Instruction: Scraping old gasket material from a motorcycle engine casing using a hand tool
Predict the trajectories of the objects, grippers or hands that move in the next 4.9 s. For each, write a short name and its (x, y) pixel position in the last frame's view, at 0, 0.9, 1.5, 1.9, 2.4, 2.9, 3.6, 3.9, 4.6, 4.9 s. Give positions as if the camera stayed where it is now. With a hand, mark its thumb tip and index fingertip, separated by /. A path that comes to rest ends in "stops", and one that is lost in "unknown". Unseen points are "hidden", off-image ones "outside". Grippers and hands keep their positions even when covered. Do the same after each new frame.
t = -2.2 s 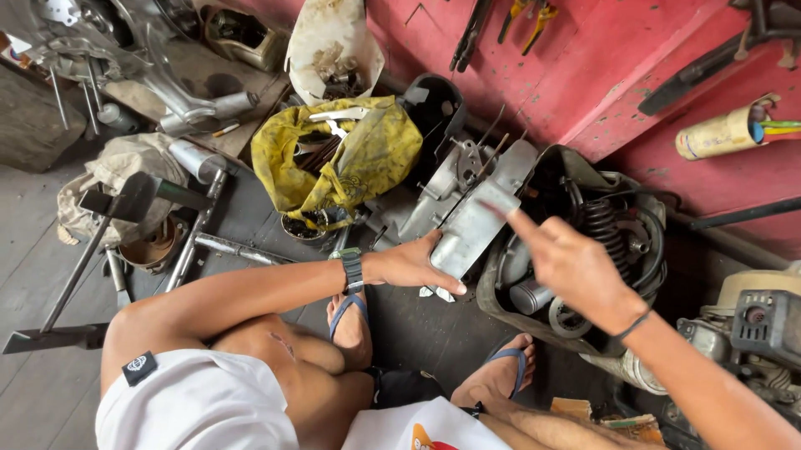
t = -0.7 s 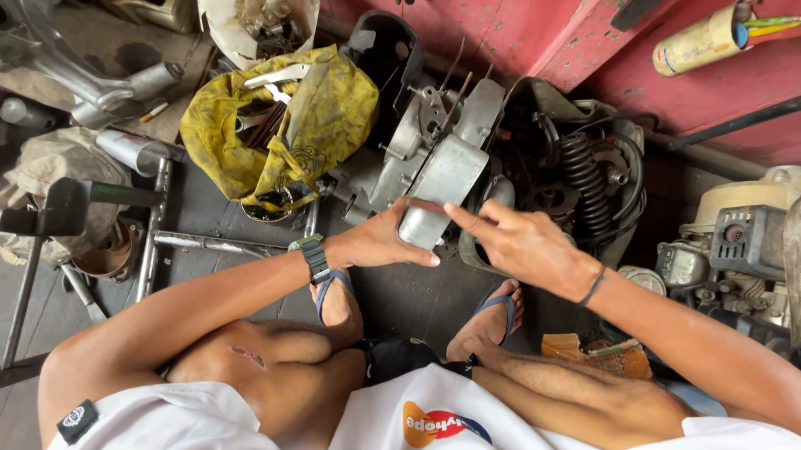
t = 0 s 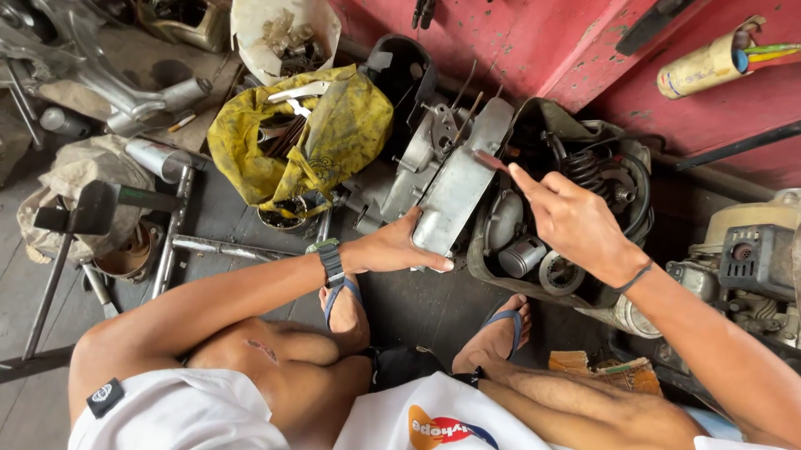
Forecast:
small red-handled brush: (503, 167) (481, 175) (456, 217) (482, 185) (466, 212) (480, 190) (475, 191) (469, 205) (494, 166) (500, 166)
right hand: (533, 202)/(504, 176) (525, 187)/(496, 171) (524, 211)/(503, 201) (528, 211)/(498, 190) (516, 225)/(482, 198) (521, 220)/(486, 193) (522, 212)/(489, 190) (518, 220)/(483, 199) (514, 225)/(474, 204) (532, 206)/(495, 180)

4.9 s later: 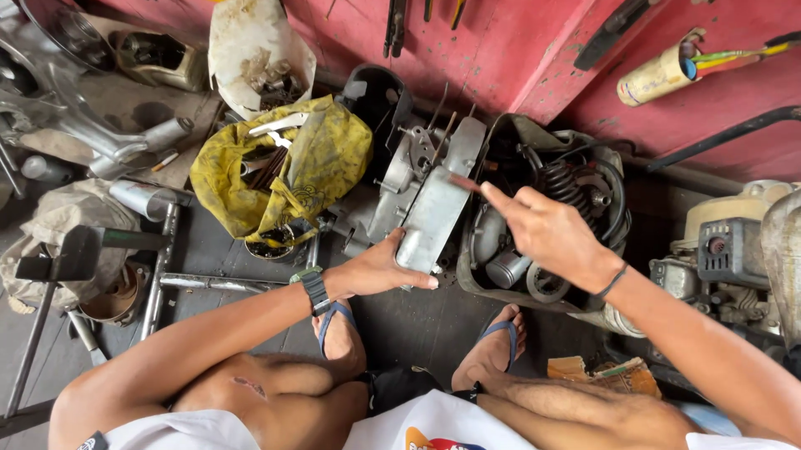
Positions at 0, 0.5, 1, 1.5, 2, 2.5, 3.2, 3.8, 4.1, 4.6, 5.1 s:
small red-handled brush: (476, 186) (442, 230) (476, 183) (436, 239) (458, 207) (457, 218) (475, 191) (473, 192) (469, 185) (432, 228) (454, 202)
right hand: (510, 221)/(472, 199) (489, 243)/(453, 222) (512, 220)/(476, 206) (489, 247)/(457, 229) (491, 245)/(455, 226) (500, 236)/(465, 216) (505, 227)/(473, 208) (509, 225)/(472, 202) (505, 220)/(468, 201) (483, 237)/(443, 214) (493, 221)/(463, 197)

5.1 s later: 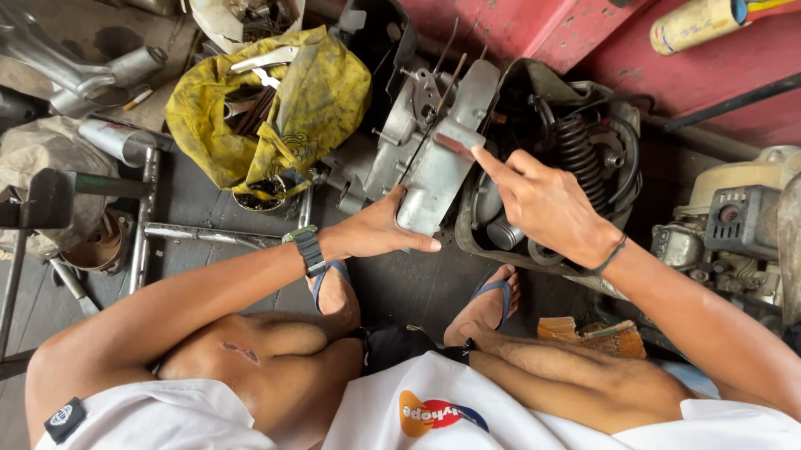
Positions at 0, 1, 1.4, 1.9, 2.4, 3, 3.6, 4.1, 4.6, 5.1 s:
silver metal engine cover: (438, 175) (456, 141) (472, 138) (467, 134) (469, 135) (464, 132) (461, 131) (455, 137) (454, 141) (454, 144)
small red-handled brush: (464, 149) (517, 91) (528, 86) (516, 77) (496, 107) (487, 125) (475, 141) (469, 137) (477, 129) (477, 116)
left hand: (449, 247)/(411, 189) (438, 207)/(416, 127) (458, 203)/(432, 123) (460, 191)/(428, 135) (460, 190)/(429, 132) (459, 186)/(427, 129) (461, 185)/(429, 125) (458, 185)/(425, 128) (450, 192)/(419, 139) (452, 192)/(419, 141)
right hand: (505, 172)/(474, 144) (489, 121)/(495, 111) (512, 117)/(514, 96) (506, 113)/(509, 91) (539, 132)/(510, 103) (526, 156)/(485, 132) (518, 163)/(482, 140) (515, 161)/(480, 137) (517, 159)/(477, 133) (516, 150)/(474, 125)

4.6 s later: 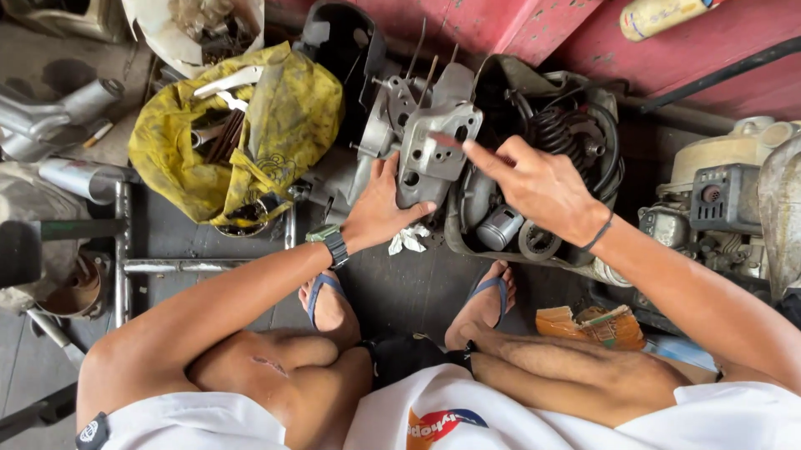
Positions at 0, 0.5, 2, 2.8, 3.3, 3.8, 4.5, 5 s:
silver metal engine cover: (436, 155) (436, 158) (433, 158) (435, 155) (436, 150) (443, 140) stops
small red-handled brush: (458, 144) (457, 131) (431, 174) (426, 170) (434, 154) (457, 130) (451, 138) (459, 115)
left hand: (437, 208)/(399, 155) (439, 208)/(400, 157) (446, 215)/(411, 153) (440, 211)/(408, 156) (433, 208)/(404, 152) (436, 192)/(406, 138) (434, 188)/(401, 141) (440, 191)/(409, 146)
right hand: (501, 170)/(458, 148) (500, 161)/(455, 141) (490, 178)/(442, 164) (486, 174)/(438, 159) (487, 171)/(446, 152) (504, 153)/(468, 130) (496, 167)/(459, 145) (505, 143)/(464, 124)

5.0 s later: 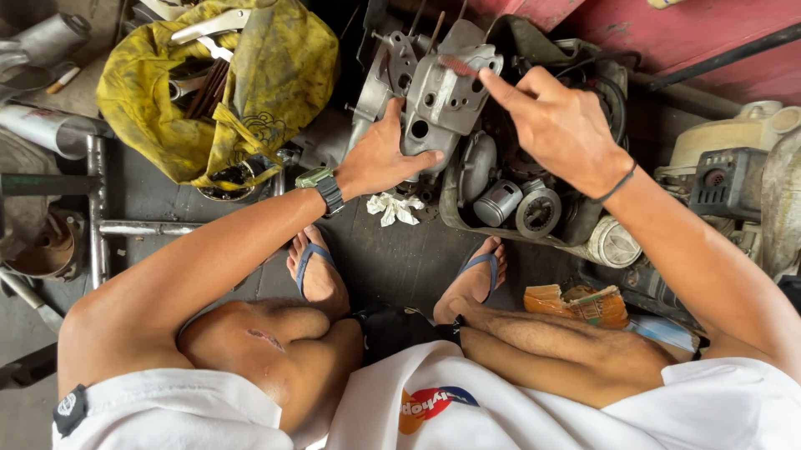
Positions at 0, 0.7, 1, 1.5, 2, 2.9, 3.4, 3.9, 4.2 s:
silver metal engine cover: (448, 103) (459, 97) (453, 80) (441, 81) (450, 87) (441, 93) stops
small red-handled brush: (472, 71) (458, 119) (494, 79) (486, 90) (472, 104) (444, 144) (452, 159) (480, 105) (481, 88)
left hand: (446, 156)/(413, 106) (444, 157)/(417, 108) (436, 152)/(409, 86) (430, 144)/(400, 80) (439, 153)/(413, 103) (437, 169)/(396, 118) (444, 160)/(399, 118) (445, 163)/(392, 116) (446, 164)/(394, 112)
right hand: (520, 106)/(477, 82) (512, 134)/(475, 111) (545, 112)/(514, 82) (526, 126)/(497, 96) (522, 139)/(484, 107) (497, 169)/(455, 145) (496, 196)/(462, 165) (518, 157)/(482, 126) (521, 135)/(487, 103)

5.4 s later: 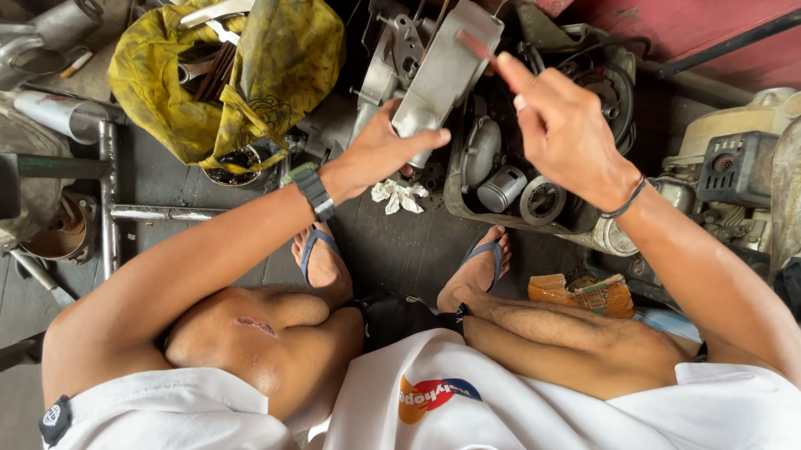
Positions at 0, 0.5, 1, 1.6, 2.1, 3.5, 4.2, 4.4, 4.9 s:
small red-handled brush: (489, 55) (536, 49) (497, 66) (479, 80) (460, 97) (456, 116) (450, 117) (460, 105) (472, 88)
left hand: (448, 135)/(396, 97) (441, 115)/(390, 91) (448, 125)/(409, 81) (454, 141)/(405, 94) (446, 145)/(404, 104) (445, 144)/(405, 108) (449, 148)/(410, 111) stops
right hand: (525, 97)/(506, 56) (543, 76)/(531, 33) (530, 103)/(514, 62) (523, 127)/(483, 98) (515, 124)/(475, 90) (511, 143)/(467, 112) (506, 140)/(472, 105) (512, 138)/(473, 100) (515, 128)/(477, 86)

